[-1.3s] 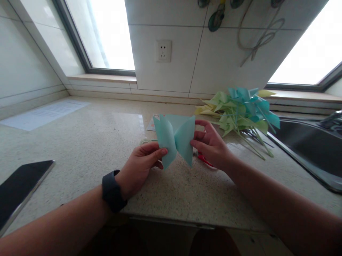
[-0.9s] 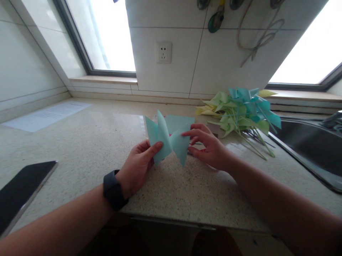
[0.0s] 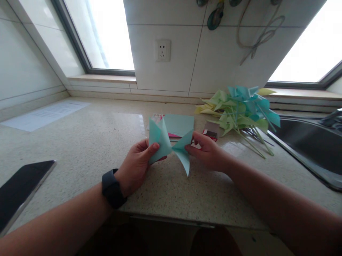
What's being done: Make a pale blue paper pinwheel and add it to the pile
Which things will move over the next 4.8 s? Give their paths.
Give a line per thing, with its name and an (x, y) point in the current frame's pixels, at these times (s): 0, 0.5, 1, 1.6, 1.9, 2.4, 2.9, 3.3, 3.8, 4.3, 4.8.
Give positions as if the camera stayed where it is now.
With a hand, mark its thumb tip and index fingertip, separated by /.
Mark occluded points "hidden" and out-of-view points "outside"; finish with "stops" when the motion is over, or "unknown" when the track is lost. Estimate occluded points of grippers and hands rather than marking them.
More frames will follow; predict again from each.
left hand: (160, 142)/(163, 142) (159, 140)/(161, 142) (163, 144)/(163, 137) (162, 144)/(164, 137) (163, 146)/(162, 134) (164, 148)/(163, 135) (164, 148)/(163, 140) (166, 150)/(164, 136) (165, 149)/(166, 140) (164, 149)/(166, 140) (165, 147)/(165, 139)
right hand: (185, 147)/(183, 146) (190, 138)/(192, 137) (190, 139)/(190, 140) (191, 142)/(190, 141) (192, 142)/(187, 137) (188, 146)/(186, 130) (188, 142)/(185, 138) (187, 142)/(184, 139) (187, 143)/(187, 140) (186, 143)/(186, 141) (186, 146)/(185, 142)

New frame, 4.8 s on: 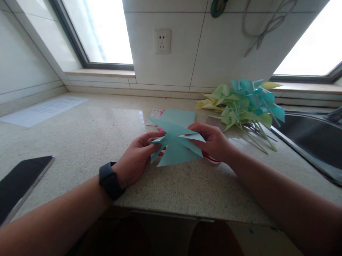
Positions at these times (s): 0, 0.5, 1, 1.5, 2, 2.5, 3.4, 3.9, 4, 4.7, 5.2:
pale blue paper square with diagonal cuts: (174, 139) (175, 140) (176, 139) (175, 139) (175, 139) (176, 139) (168, 159) (166, 159) (166, 159) (170, 166) (172, 183)
red-handled scissors: (206, 156) (206, 156) (206, 156) (206, 156) (206, 156) (206, 156) (206, 156) (206, 156) (206, 156) (239, 181) hidden
left hand: (165, 142)/(165, 134) (165, 141)/(166, 134) (164, 141)/(165, 134) (163, 142)/(164, 133) (162, 142)/(164, 134) (162, 142)/(164, 133) (157, 147)/(162, 131) (164, 195)/(170, 181) (163, 197)/(167, 184) (165, 191)/(172, 186) (165, 217)/(166, 199)
right hand: (186, 141)/(186, 137) (187, 137)/(185, 134) (188, 135)/(186, 133) (188, 134)/(186, 132) (189, 135)/(187, 132) (189, 135)/(186, 133) (195, 134)/(193, 139) (196, 136)/(195, 140) (198, 139)/(197, 142) (233, 178)/(231, 179) outside/(236, 230)

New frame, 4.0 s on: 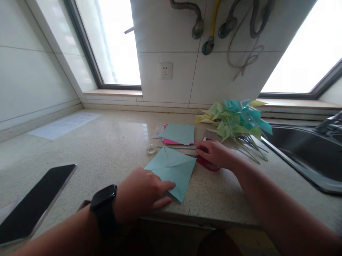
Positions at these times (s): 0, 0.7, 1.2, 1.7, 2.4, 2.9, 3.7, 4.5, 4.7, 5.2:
pale blue paper square with diagonal cuts: (170, 167) (174, 172) (176, 187) (183, 202) (190, 193) (187, 191) (180, 193) (179, 198) (177, 197) (177, 196)
red-handled scissors: (202, 161) (221, 176) (230, 226) (206, 223) (202, 223) (197, 220) (197, 220) (195, 221) (204, 227) outside
left hand: (169, 200)/(171, 190) (170, 194)/(176, 190) (171, 213)/(171, 201) (178, 227)/(176, 220) (181, 244)/(167, 226) (181, 239)/(179, 235) (179, 233)/(176, 236) (181, 237)/(178, 245) (181, 234)/(176, 242) (179, 229)/(175, 238)
right hand: (197, 150)/(197, 153) (228, 185)/(227, 186) outside/(227, 223) (190, 239)/(201, 219) (184, 240)/(197, 219) (180, 237)/(191, 218) (181, 238)/(192, 218) (179, 236)/(190, 219) (187, 244)/(197, 226) outside

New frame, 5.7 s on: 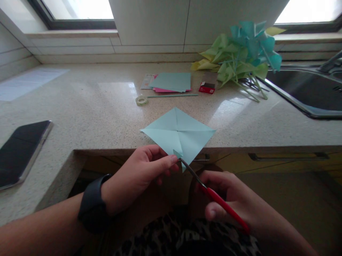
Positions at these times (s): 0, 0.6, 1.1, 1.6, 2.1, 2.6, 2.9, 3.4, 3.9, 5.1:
pale blue paper square with diagonal cuts: (177, 132) (178, 132) (177, 132) (175, 131) (168, 130) (164, 130) (163, 129) (160, 129) (164, 129) (172, 135)
red-handled scissors: (206, 190) (205, 190) (206, 190) (201, 193) (194, 189) (191, 188) (190, 187) (189, 187) (199, 187) (201, 196)
left hand: (181, 156)/(176, 166) (181, 157)/(176, 167) (180, 157)/(176, 166) (179, 154)/(177, 163) (178, 152)/(177, 162) (176, 151)/(178, 162) (176, 150)/(178, 162) (175, 149)/(177, 160) (170, 149)/(168, 158) (175, 156)/(168, 166)
right hand: (200, 213)/(199, 201) (198, 214)/(199, 202) (197, 210)/(198, 201) (189, 216)/(194, 202) (179, 211)/(185, 197) (175, 205)/(182, 192) (171, 203)/(183, 192) (170, 200)/(184, 193) (182, 199)/(191, 195) (189, 221)/(196, 209)

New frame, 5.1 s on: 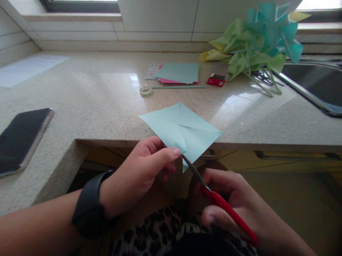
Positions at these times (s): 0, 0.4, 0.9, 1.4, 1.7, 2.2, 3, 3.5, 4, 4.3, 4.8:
pale blue paper square with diagonal cuts: (181, 127) (181, 127) (190, 133) (189, 132) (190, 128) (190, 126) (183, 111) (184, 113) (197, 124) (202, 127) (202, 129)
red-handled scissors: (211, 193) (211, 193) (215, 202) (218, 198) (223, 188) (237, 172) (235, 167) (235, 175) (239, 182) (228, 180) (239, 161)
left hand: (183, 150)/(176, 160) (183, 151)/(178, 159) (183, 159)/(185, 162) (183, 152)/(180, 163) (186, 152)/(180, 159) (186, 159)/(184, 155) (154, 125)/(156, 103) (185, 160)/(200, 129) (186, 154)/(188, 148) (191, 152)/(189, 149) (191, 156)/(188, 147)
right hand: (198, 218)/(203, 205) (196, 214)/(205, 207) (200, 232)/(213, 215) (207, 231)/(212, 211) (211, 210)/(214, 198) (220, 177)/(220, 179) (219, 169)/(224, 177) (222, 177)/(220, 181) (221, 184)/(219, 187) (211, 188)/(213, 189) (206, 166)/(214, 159)

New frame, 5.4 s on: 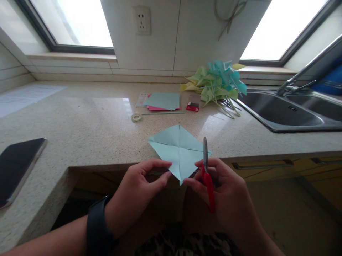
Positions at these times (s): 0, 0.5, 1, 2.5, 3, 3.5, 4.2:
pale blue paper square with diagonal cuts: (179, 148) (180, 148) (183, 147) (184, 153) (184, 153) (182, 154) (179, 153)
red-handled scissors: (207, 174) (201, 170) (195, 167) (194, 169) (194, 169) (194, 169) (205, 203)
left hand: (173, 174)/(173, 166) (174, 174)/(174, 166) (177, 181)/(177, 174) (177, 178)/(173, 185) (179, 178)/(176, 187) (180, 179)/(176, 187) (175, 173)/(174, 182)
right hand: (186, 178)/(196, 170) (183, 176)/(191, 165) (177, 177)/(184, 165) (176, 181)/(183, 168) (176, 178)/(183, 166) (175, 179)/(183, 166) (194, 222)/(195, 211)

